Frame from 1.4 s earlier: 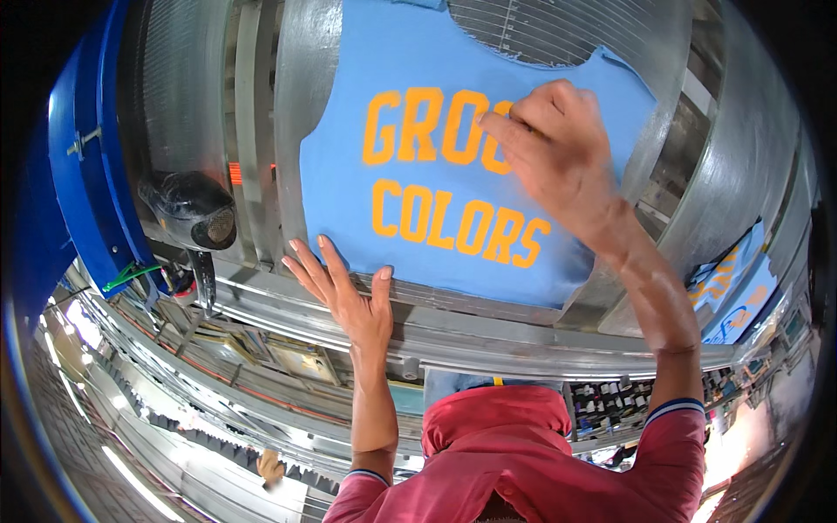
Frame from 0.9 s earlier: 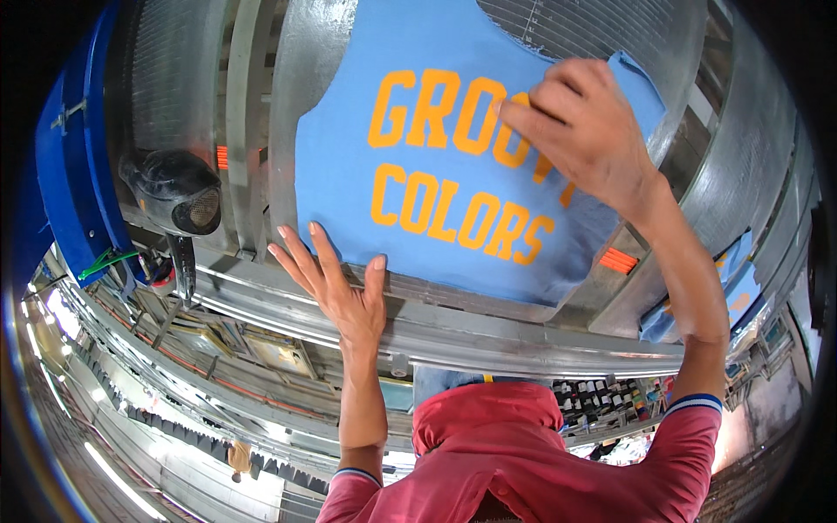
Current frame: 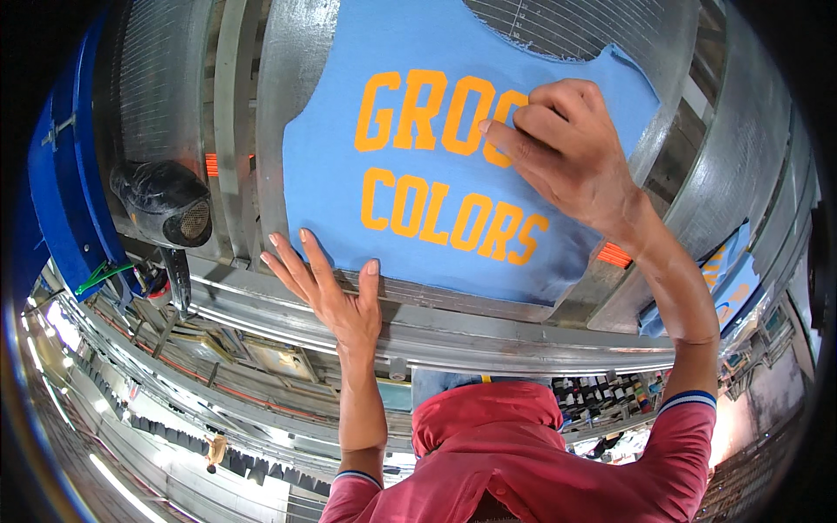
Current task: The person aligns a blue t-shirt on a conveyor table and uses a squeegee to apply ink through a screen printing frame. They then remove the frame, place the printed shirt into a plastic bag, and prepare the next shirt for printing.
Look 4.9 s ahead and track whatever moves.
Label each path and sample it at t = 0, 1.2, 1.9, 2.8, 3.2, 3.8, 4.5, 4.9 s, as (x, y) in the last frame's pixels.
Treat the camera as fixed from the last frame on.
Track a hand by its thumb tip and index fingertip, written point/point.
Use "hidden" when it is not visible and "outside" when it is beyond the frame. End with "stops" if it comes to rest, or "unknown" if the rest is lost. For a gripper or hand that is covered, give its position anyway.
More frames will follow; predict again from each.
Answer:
right hand: (522, 155)/(506, 132) (521, 143)/(505, 120) (455, 286)/(451, 276) (499, 134)/(481, 117) (499, 134)/(479, 119) (496, 136)/(479, 125) (496, 144)/(477, 127) (465, 165)/(464, 111)

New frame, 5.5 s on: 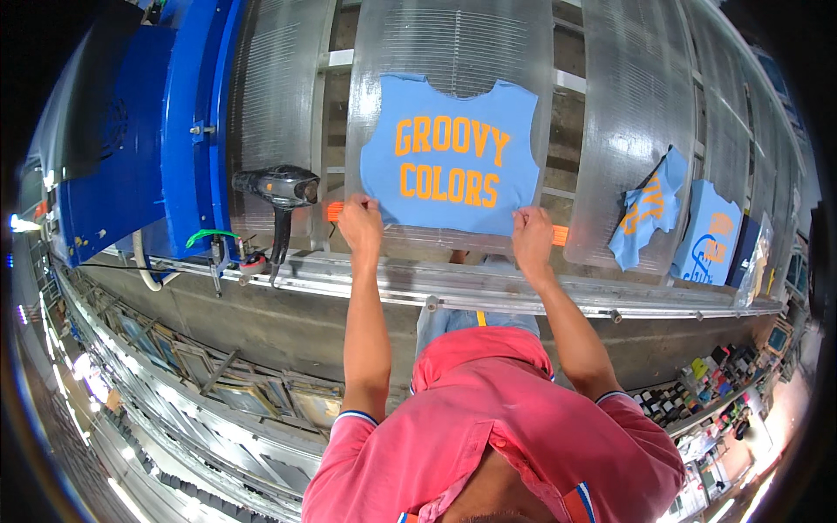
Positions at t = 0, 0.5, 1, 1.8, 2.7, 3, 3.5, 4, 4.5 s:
light blue printed shirt panel: (450, 160) (447, 119) (456, 168) (447, 113) (437, 148) (437, 148) (437, 148) (437, 148) hidden
light blue printed shirt panel: (647, 209) (647, 209) (647, 209) (647, 209) (660, 218) (656, 224) (627, 210) (460, 59) (441, 152)
left hand: (376, 200)/(370, 200) (330, 162)/(333, 132) (385, 216)/(376, 199) (359, 167)/(347, 144) (604, 213)/(604, 220) (633, 231)/(636, 234) (561, 193)/(562, 180) (317, 83)/(325, 71) (370, 197)/(361, 196)
right hand: (517, 214)/(522, 212) (563, 161)/(569, 163) (522, 219)/(522, 211) (536, 175)/(536, 164) (624, 261)/(627, 255) (648, 281)/(642, 262) (688, 260)/(692, 243) (642, 120)/(634, 106) (519, 204)/(523, 198)

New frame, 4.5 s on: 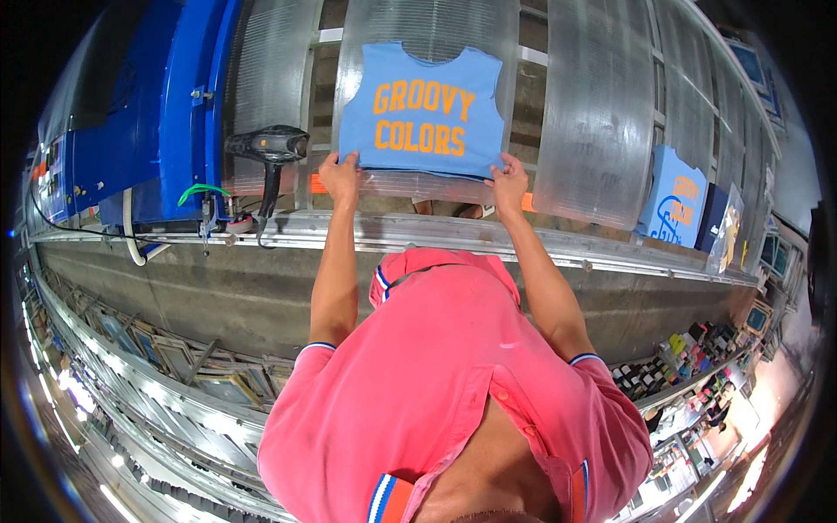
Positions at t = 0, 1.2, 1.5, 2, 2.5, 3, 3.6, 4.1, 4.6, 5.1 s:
light blue printed shirt panel: hidden (437, 141) (435, 143) (398, 138) (495, 216) (625, 321) (670, 317) (728, 276) (755, 293) (758, 267)
light blue printed shirt panel: (422, 115) (438, 138) (436, 140) hidden hidden hidden hidden hidden hidden hidden
left hand: (354, 154)/(345, 154) (380, 178)/(369, 172) (376, 179)/(375, 181) (370, 167)/(370, 161) (491, 230)/(499, 199) (595, 278)/(584, 270) (682, 309)/(680, 308) (741, 262)/(740, 263) (730, 205)/(729, 201) (733, 229)/(732, 219)
right hand: (491, 165)/(495, 160) (515, 186)/(515, 180) (509, 185)/(508, 184) (388, 189)/(395, 172) (540, 196)/(500, 197) (632, 325)/(638, 306) (669, 328)/(672, 321) (717, 301)/(713, 289) (755, 295)/(753, 286) (760, 271)/(758, 262)

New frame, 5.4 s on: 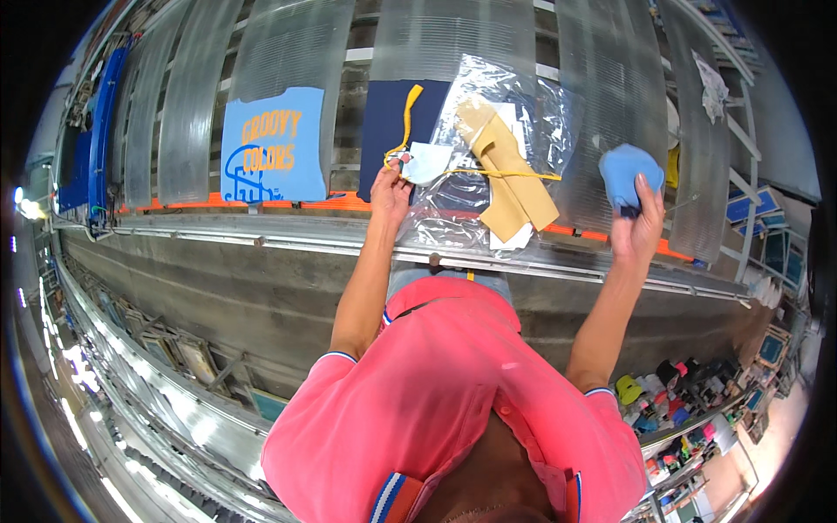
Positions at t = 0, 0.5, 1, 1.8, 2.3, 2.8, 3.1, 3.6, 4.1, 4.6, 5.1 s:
light blue printed shirt panel: (630, 178) (423, 178) (430, 181) (430, 181) (430, 181) (430, 181) (430, 181) (430, 181) (430, 181) (431, 182) (430, 174)
yellow fabric tie strip: (405, 141) (392, 151) (385, 140) (416, 162) (424, 165) (421, 172) (430, 166) (436, 171) (428, 152) (419, 154) (410, 139)
left hand: (393, 164)/(397, 161) (402, 172)/(402, 170) (388, 165)/(392, 164) (432, 154)/(437, 162) (433, 163)/(435, 159) (432, 168)/(435, 163) (435, 165)/(438, 161) (392, 160)/(396, 158) (446, 140)/(452, 140) (418, 148)/(422, 143) (460, 145)/(460, 140)
right hand: (642, 179)/(643, 164) (430, 208)/(426, 211) (483, 152)/(477, 152) (452, 157)/(448, 152) (447, 154)/(439, 150) (441, 152)/(434, 147) (443, 147)/(442, 147) (512, 166)/(514, 171) (441, 111)/(443, 101) (435, 160)/(435, 164) (437, 164)/(438, 167)

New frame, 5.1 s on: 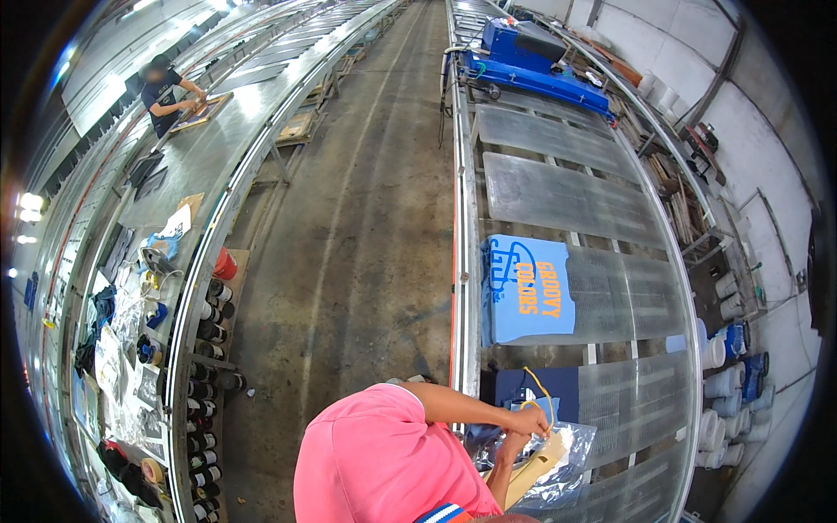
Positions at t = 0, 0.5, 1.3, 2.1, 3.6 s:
light blue printed shirt panel: (517, 417) (509, 421) (504, 428) (506, 421) (547, 489)
yellow fabric tie strip: (544, 400) (534, 414) (522, 419) (522, 419) (542, 462)
tan paper pieces: (534, 468) (534, 468) (534, 468) (534, 468) (546, 490)
left hand: (541, 434)/(542, 433) (522, 423)/(515, 418) (509, 421)/(511, 417) (513, 420)/(510, 419) (493, 422)/(499, 404)
right hand: (519, 418)/(516, 419) (522, 417)/(518, 417) (514, 419)/(511, 422) (517, 420)/(521, 419) (511, 483)/(514, 478)

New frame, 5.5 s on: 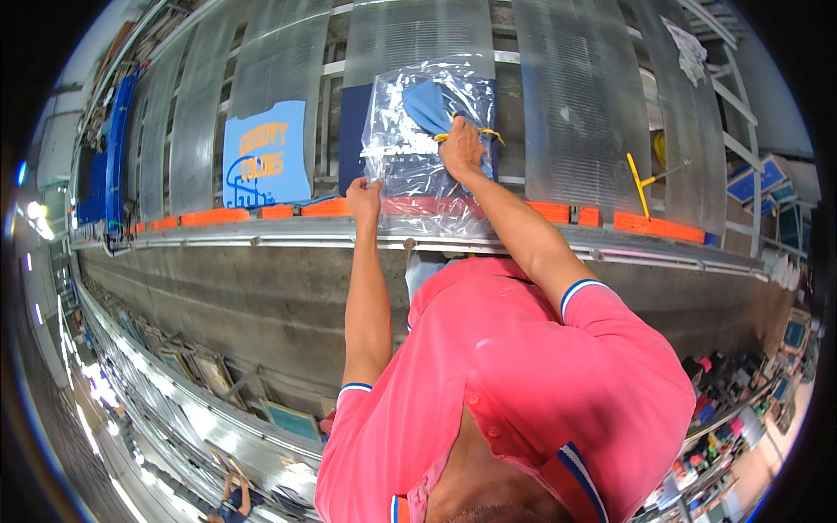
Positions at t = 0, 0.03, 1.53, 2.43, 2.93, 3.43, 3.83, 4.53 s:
light blue printed shirt panel: (442, 120) (441, 117) (672, 154) (554, 175) (400, 139) (389, 140) (386, 147) (381, 160)
yellow fabric tie strip: (464, 132) (464, 130) (656, 161) (564, 197) (394, 145) (372, 145) (369, 149) (366, 157)
left hand: (378, 180)/(367, 179) (376, 182)/(365, 181) (505, 172)/(483, 166) (453, 162)/(452, 152) (487, 204)/(492, 189) (506, 228)/(506, 212) (441, 238)/(455, 249) (400, 243)/(398, 237)
right hand: (453, 133)/(462, 123) (455, 131)/(463, 122) (672, 162)/(684, 172) (571, 179)/(546, 168) (416, 148)/(421, 140) (575, 145)/(576, 143) (513, 77)/(523, 64) (525, 76)/(523, 73)

